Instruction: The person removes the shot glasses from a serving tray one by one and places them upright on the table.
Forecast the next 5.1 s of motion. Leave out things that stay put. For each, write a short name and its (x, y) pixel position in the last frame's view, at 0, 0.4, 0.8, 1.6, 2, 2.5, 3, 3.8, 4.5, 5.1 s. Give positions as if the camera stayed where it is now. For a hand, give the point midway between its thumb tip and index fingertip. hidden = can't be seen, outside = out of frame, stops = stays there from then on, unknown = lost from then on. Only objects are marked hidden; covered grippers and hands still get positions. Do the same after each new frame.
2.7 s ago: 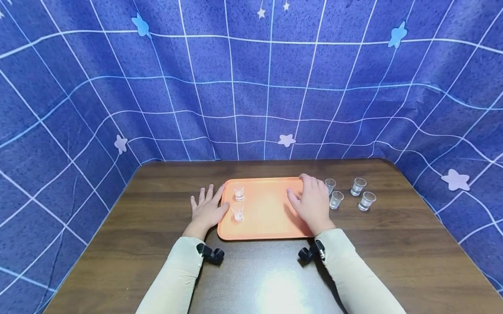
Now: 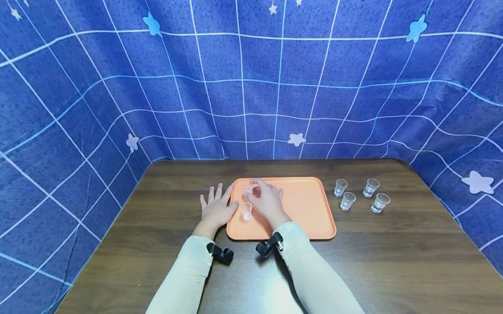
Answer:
clear shot glass: (248, 192) (248, 192) (252, 193) (281, 195) (296, 197) (320, 197) (336, 200) (369, 211) (389, 221) (390, 222)
right hand: (242, 188) (242, 189) (246, 190) (274, 194) (290, 196) (313, 197) (331, 200) (365, 210) (385, 220) (387, 221)

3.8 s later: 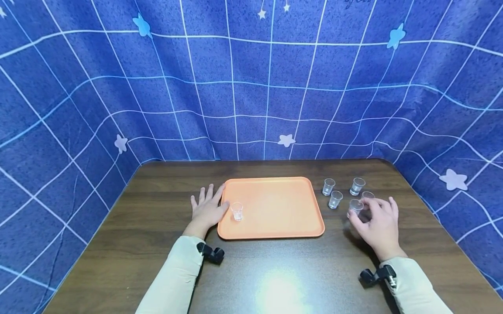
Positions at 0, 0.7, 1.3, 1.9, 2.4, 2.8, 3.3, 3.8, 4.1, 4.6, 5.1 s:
clear shot glass: (354, 208) (373, 217) (374, 218) stops
right hand: (351, 208) (370, 216) (372, 218) (374, 218) (372, 209) (358, 206) (328, 205) (293, 204) (277, 204) (258, 204) (241, 206)

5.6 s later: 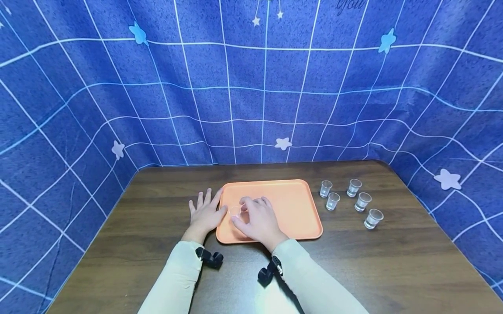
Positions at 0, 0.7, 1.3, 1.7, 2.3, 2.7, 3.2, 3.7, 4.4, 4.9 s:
clear shot glass: (236, 215) (236, 215) (244, 213) (257, 212) (280, 211) (302, 211) (321, 211) (336, 215) (339, 217) (340, 218)
right hand: (232, 211) (230, 212) (238, 209) (251, 208) (275, 207) (296, 208) (316, 208) (331, 212) (334, 214) (336, 215)

